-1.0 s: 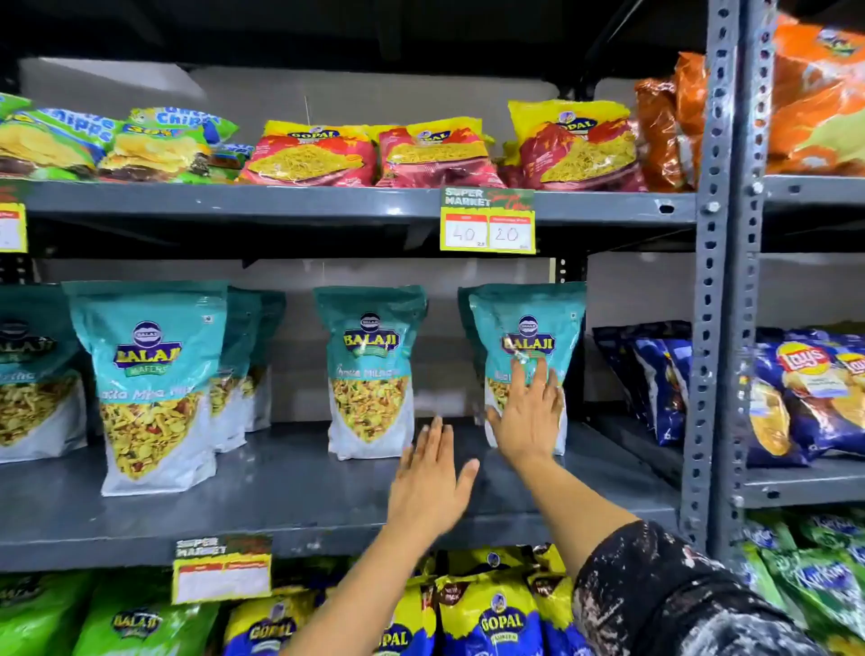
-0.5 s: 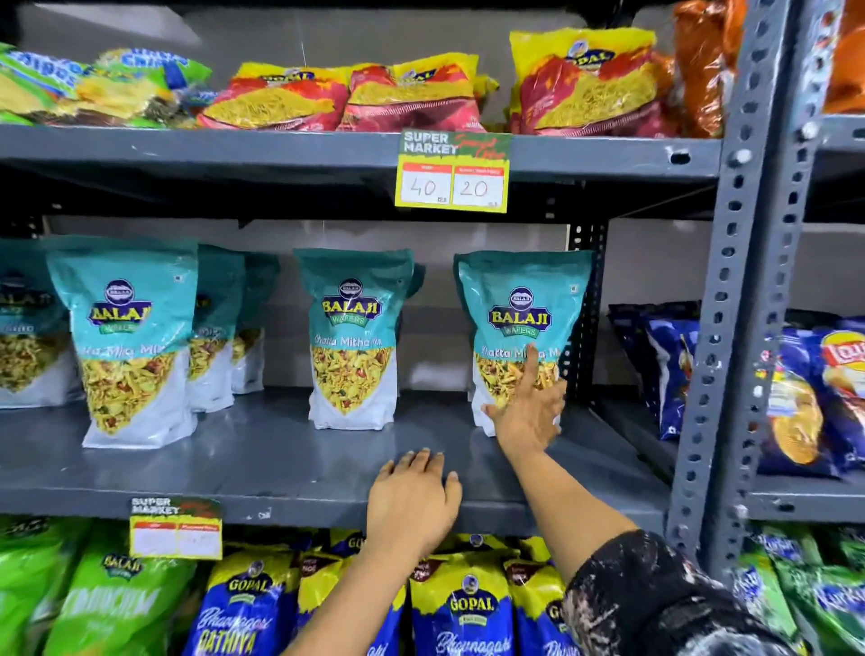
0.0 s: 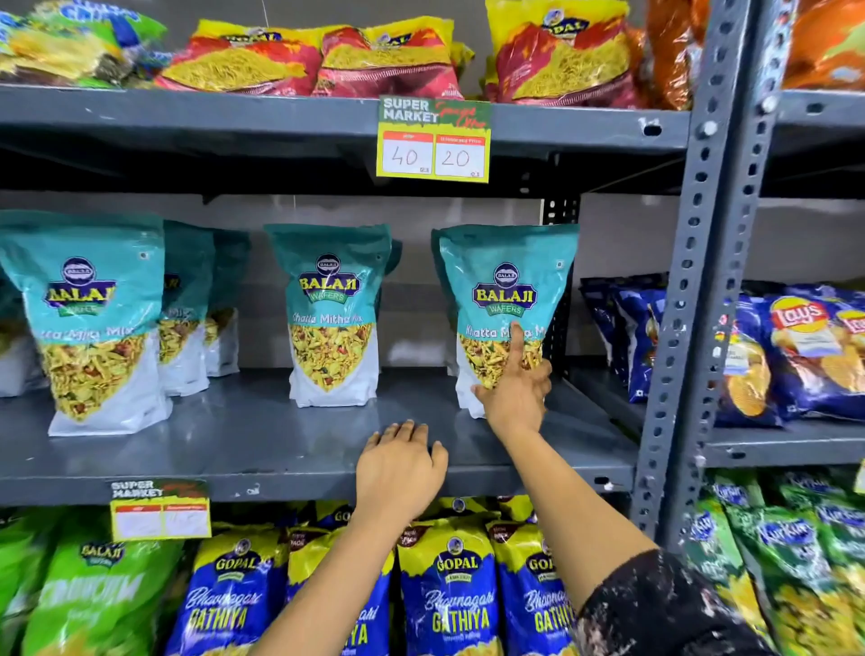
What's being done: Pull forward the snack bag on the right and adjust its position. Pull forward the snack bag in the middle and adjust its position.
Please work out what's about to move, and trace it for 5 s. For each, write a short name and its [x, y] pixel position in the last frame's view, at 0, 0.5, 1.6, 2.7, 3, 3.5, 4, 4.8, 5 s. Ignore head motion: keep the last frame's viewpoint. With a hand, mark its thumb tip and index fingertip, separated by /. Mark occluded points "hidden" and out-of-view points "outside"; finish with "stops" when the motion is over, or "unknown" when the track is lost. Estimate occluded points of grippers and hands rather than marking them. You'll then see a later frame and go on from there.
teal Balaji snack bag: [507, 321] [522, 330] [528, 331] [540, 332] stops
teal Balaji snack bag: [331, 315] [331, 315] [331, 315] [321, 312] [320, 313] [310, 325] [297, 337] [310, 329] [314, 330]
left hand: [436, 441]/[421, 422] [434, 441]/[420, 422] [437, 439]/[423, 419] [239, 431]/[240, 409] stops
right hand: [478, 385]/[519, 324] [486, 409]/[540, 339] [491, 411]/[549, 342] [285, 368]/[330, 303] [284, 373]/[325, 308] [272, 400]/[315, 323] [254, 422]/[302, 336] [263, 426]/[300, 357] [268, 420]/[304, 354]

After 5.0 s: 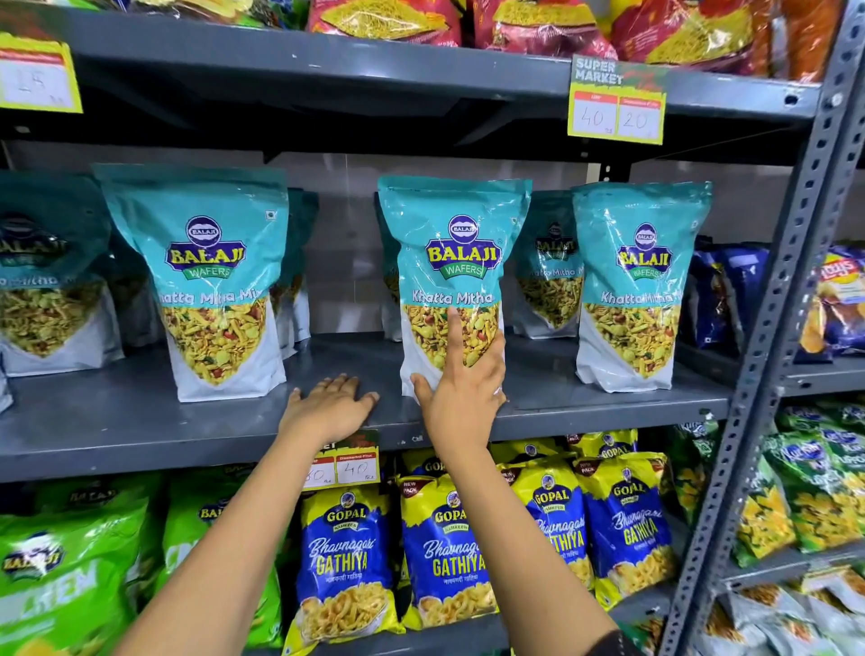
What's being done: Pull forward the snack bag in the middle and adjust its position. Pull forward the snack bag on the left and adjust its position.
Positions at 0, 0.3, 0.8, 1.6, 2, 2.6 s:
left hand: [375, 390]/[356, 372] [375, 391]/[356, 373] [286, 419]/[279, 395] [133, 408]/[131, 387] stops
right hand: [415, 375]/[460, 310] [416, 373]/[459, 311] [336, 366]/[381, 302] [187, 371]/[211, 290] [178, 379]/[199, 296] [161, 392]/[187, 303]

